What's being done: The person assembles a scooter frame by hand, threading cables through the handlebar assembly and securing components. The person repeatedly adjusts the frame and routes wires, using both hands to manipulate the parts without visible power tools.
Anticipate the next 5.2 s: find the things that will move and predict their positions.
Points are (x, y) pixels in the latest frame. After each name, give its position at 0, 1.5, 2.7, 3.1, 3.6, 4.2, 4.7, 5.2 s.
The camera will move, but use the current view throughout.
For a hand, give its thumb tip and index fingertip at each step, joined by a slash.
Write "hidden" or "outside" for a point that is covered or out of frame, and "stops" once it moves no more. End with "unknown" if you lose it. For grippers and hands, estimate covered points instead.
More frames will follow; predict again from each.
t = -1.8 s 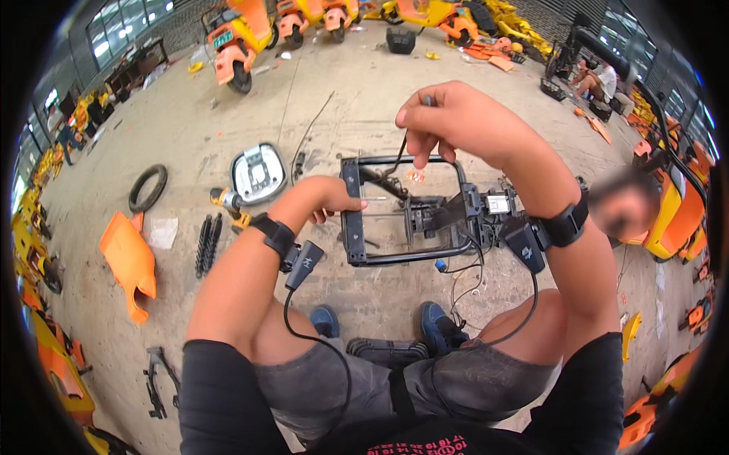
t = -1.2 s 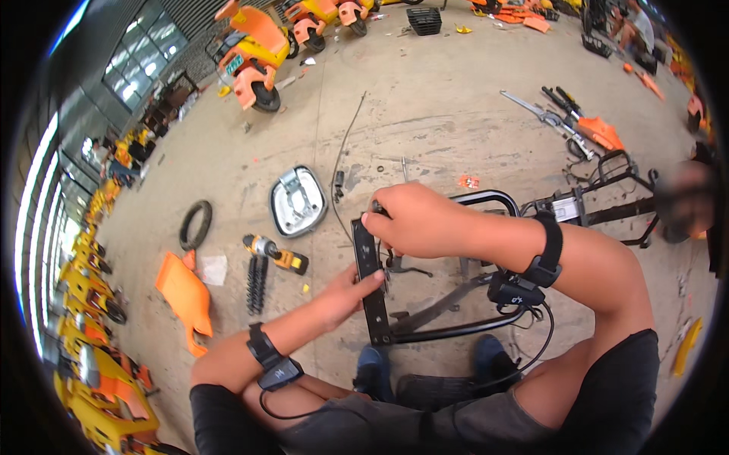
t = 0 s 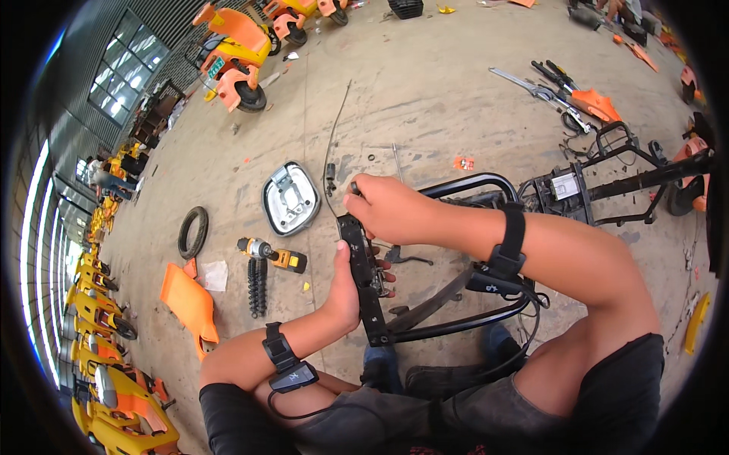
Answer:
dark metal offset wrench: (358, 196) (386, 308) (382, 262) (400, 231) (393, 232) (383, 225) (361, 214) (351, 235)
right hand: (349, 198)/(363, 203) (392, 321)/(395, 330) (395, 266)/(378, 261) (391, 218)/(396, 241) (382, 227)/(400, 246) (379, 222)/(384, 226) (355, 220)/(368, 226) (358, 260)/(365, 251)

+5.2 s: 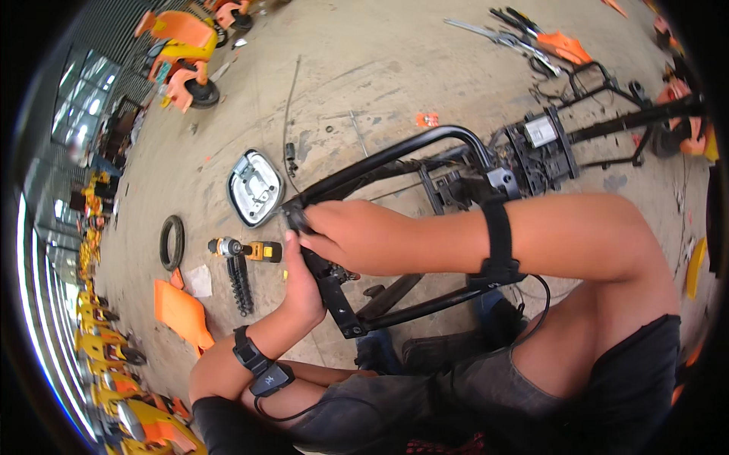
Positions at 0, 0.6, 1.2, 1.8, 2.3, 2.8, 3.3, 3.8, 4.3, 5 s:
dark metal offset wrench: (298, 221) (333, 243) (366, 262) (358, 214) (342, 204) (306, 196) (320, 209) (358, 296) (368, 300) (339, 202)
right hand: (310, 248)/(319, 236) (390, 302)/(376, 299) (360, 276)/(362, 266) (344, 217)/(349, 238) (327, 211)/(352, 231) (304, 207)/(325, 204) (319, 237)/(329, 215) (368, 295)/(364, 279) (388, 295)/(380, 287) (334, 218)/(342, 222)

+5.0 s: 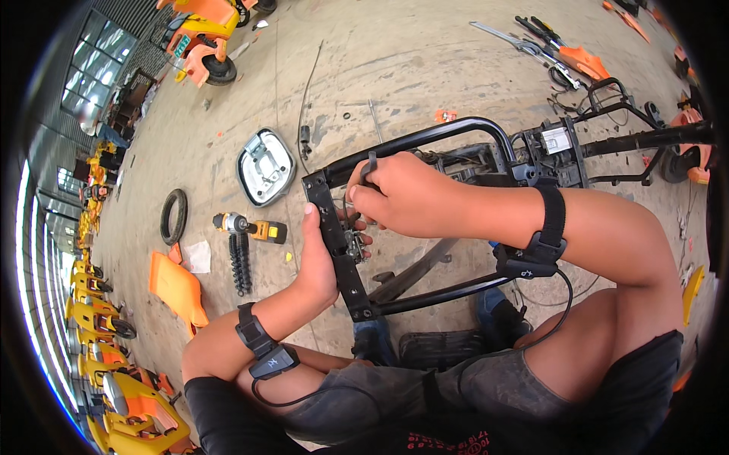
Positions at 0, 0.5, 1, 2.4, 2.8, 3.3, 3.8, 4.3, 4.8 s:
dark metal offset wrench: (362, 182) (336, 172) (338, 203) (385, 282) (364, 196) (344, 186) (344, 171) (325, 175) (350, 243)
right hand: (357, 197)/(362, 203) (333, 185)/(347, 198) (337, 225)/(348, 221) (398, 281)/(395, 273) (356, 209)/(361, 210) (338, 203)/(350, 201) (338, 185)/(354, 195) (326, 194)/(340, 184) (353, 248)/(350, 230)

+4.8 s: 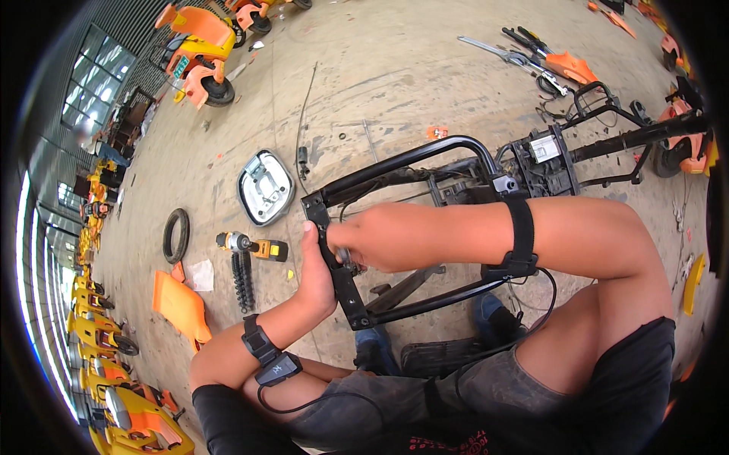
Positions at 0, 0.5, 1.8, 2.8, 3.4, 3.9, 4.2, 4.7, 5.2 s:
dark metal offset wrench: (346, 257) (380, 288) (344, 195) (326, 187) (322, 188) (333, 188) (327, 192) (325, 191) (357, 285)
right hand: (350, 262)/(346, 245) (397, 282)/(387, 276) (337, 201)/(348, 217) (321, 196)/(333, 211) (321, 199)/(338, 209) (328, 198)/(340, 209) (321, 205)/(336, 216) (321, 203)/(335, 215) (359, 289)/(356, 277)

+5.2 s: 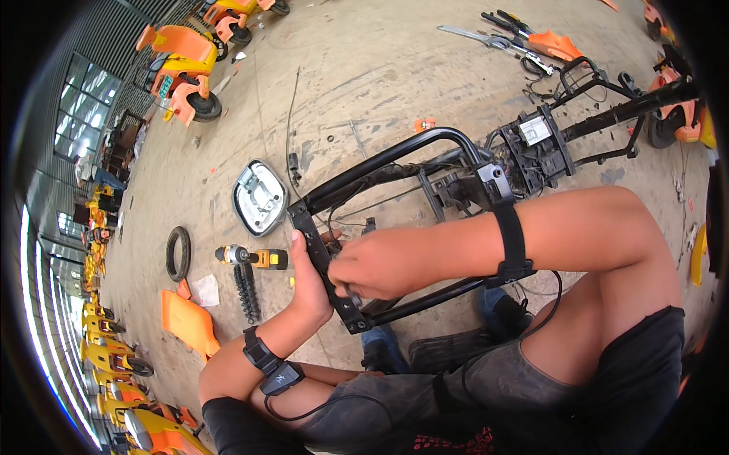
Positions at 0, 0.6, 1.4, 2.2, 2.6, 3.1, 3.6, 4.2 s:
dark metal offset wrench: (350, 289) (366, 290) (326, 198) (311, 204) (325, 244) (352, 294) (361, 296) (364, 296)
right hand: (353, 293)/(348, 281) (388, 300)/(383, 295) (318, 204)/(342, 220) (307, 219)/(329, 221) (324, 262)/(334, 250) (363, 288)/(360, 280) (376, 286)/(375, 279) (379, 287)/(377, 282)

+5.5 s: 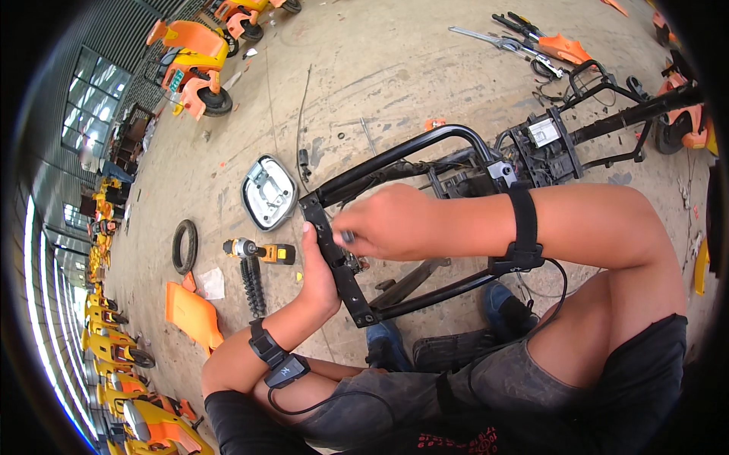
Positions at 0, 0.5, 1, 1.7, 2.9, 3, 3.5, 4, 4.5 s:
dark metal offset wrench: (346, 238) (334, 192) (315, 212) (378, 289) (330, 190) (330, 187) (317, 211) (367, 285) (381, 289)
right hand: (348, 240)/(356, 232) (330, 204)/(350, 227) (319, 232)/(338, 230) (398, 289)/(394, 283) (328, 203)/(345, 212) (327, 201)/(345, 211) (326, 233)/(340, 225) (383, 276)/(382, 268) (389, 283)/(389, 275)

